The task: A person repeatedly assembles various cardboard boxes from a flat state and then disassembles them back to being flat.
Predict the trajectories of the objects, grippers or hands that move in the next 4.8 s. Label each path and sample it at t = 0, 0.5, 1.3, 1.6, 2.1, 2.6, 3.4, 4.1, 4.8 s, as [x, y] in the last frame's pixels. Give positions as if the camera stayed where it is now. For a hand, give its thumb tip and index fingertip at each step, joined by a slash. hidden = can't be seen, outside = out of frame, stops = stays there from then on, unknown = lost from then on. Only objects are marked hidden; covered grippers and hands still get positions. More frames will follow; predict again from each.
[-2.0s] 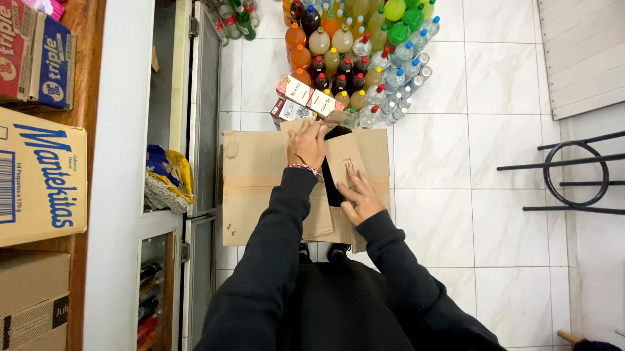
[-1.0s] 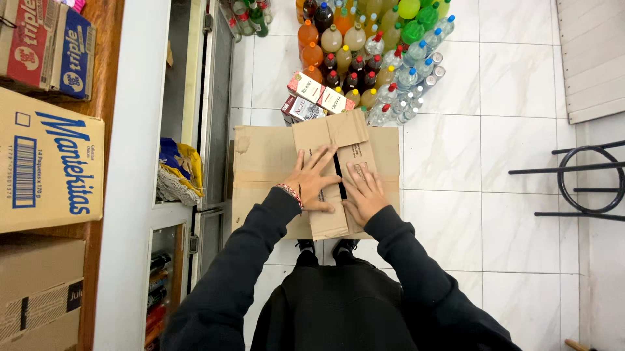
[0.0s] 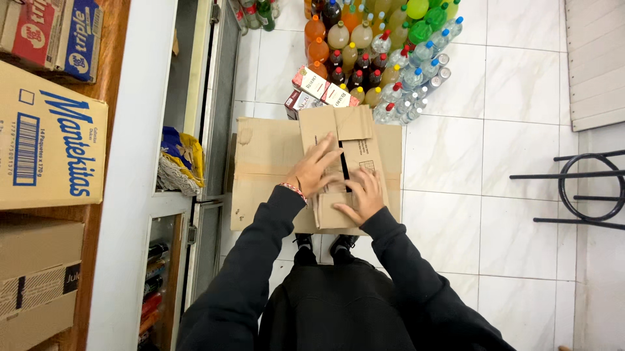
small brown cardboard box: [342, 168] [340, 169] [333, 167] [335, 171] [334, 174] [332, 172] [332, 174] [328, 174] [323, 175]
left hand: [338, 178]/[342, 148] [303, 164]/[303, 158] [310, 188]/[294, 162] [326, 245]/[314, 209] [320, 203]/[308, 203] [341, 168]/[333, 142] [336, 123]/[331, 132] [323, 195]/[319, 174] [318, 182]/[327, 154]
right hand: [333, 202]/[343, 183] [386, 155]/[376, 155] [359, 172]/[370, 156] [359, 156]/[376, 127] [353, 146]/[354, 141] [344, 171]/[347, 141] [350, 190]/[340, 171] [333, 208]/[324, 193] [322, 215]/[327, 206]

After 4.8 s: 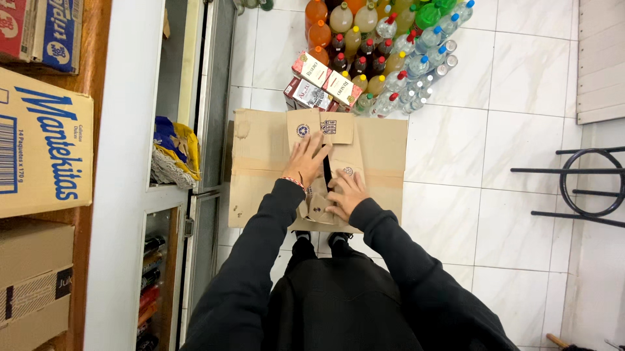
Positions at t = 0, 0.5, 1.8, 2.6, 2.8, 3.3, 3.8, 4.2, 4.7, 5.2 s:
small brown cardboard box: [325, 168] [332, 170] [271, 203] outside outside outside outside outside outside hidden
left hand: [320, 175]/[330, 146] [322, 180]/[300, 160] [190, 288]/[220, 229] outside outside outside outside outside outside outside
right hand: [324, 209]/[329, 200] [343, 176]/[367, 159] [331, 217]/[307, 160] outside outside outside outside outside outside outside

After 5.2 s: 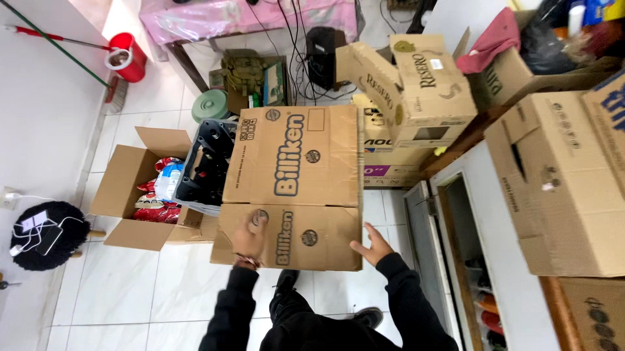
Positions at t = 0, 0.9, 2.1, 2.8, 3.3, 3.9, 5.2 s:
Billiken cardboard box: [291, 185] [305, 178] outside outside outside outside outside
left hand: [266, 215]/[257, 211] [233, 200]/[230, 210] [359, 349]/[353, 321] outside outside outside outside
right hand: [349, 243]/[362, 222] [366, 216]/[388, 224] outside outside outside outside outside

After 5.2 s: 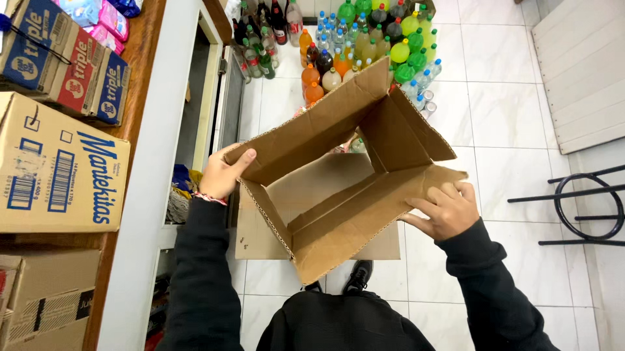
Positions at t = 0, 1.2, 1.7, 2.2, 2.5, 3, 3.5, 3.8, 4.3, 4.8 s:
Billiken cardboard box: [337, 175] [339, 186] [335, 187] [340, 188] [347, 189] [338, 186] [329, 184] [330, 184] [335, 182] [337, 186]
left hand: [257, 152]/[256, 148] [242, 202]/[236, 179] [248, 202]/[234, 172] [242, 197]/[232, 169] [245, 198]/[233, 170] [354, 190]/[315, 145] [351, 173]/[309, 144] [346, 144]/[298, 145] [350, 130]/[297, 137] [317, 181]/[310, 179]
right hand: [397, 215]/[412, 204] [364, 194]/[379, 181] [343, 189]/[357, 135] [360, 196]/[384, 130] [376, 196]/[393, 158] [379, 208]/[374, 188] [415, 187]/[412, 156] [421, 205]/[410, 179] [409, 223]/[384, 206] [324, 207]/[332, 185]

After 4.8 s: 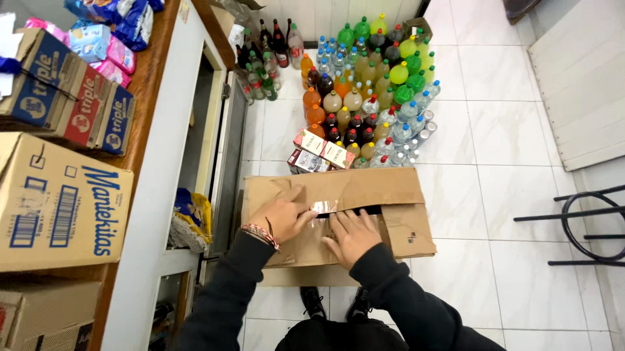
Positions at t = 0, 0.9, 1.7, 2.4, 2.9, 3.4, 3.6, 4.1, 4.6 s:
left hand: [316, 213]/[309, 210] [293, 175]/[286, 185] [299, 216]/[298, 181] [230, 193]/[251, 200] [242, 234]/[250, 209] [249, 228]/[241, 213] [238, 230]/[232, 217] [239, 228]/[232, 212] [348, 217]/[309, 177]
right hand: [324, 238]/[332, 215] [307, 284]/[341, 276] [306, 240]/[328, 211] [437, 192]/[415, 196] [424, 202]/[402, 204] [376, 239]/[396, 192] [329, 270]/[340, 198] [351, 225]/[368, 205] [360, 235]/[364, 214]

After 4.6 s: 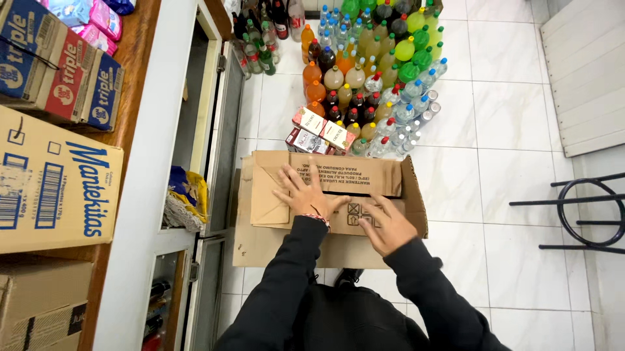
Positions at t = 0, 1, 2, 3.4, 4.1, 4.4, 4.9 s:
Billiken cardboard box: [337, 193] [323, 194] [329, 209] [326, 215] [230, 348] outside [252, 329]
left hand: [351, 201]/[311, 159] [346, 152]/[300, 157] [294, 168]/[284, 174] [234, 217]/[239, 208] outside outside outside
right hand: [363, 220]/[368, 198] [383, 219]/[377, 195] [305, 224]/[328, 229] [402, 173]/[398, 175] [277, 267]/[273, 247] [273, 300]/[256, 274] [268, 301]/[263, 269]

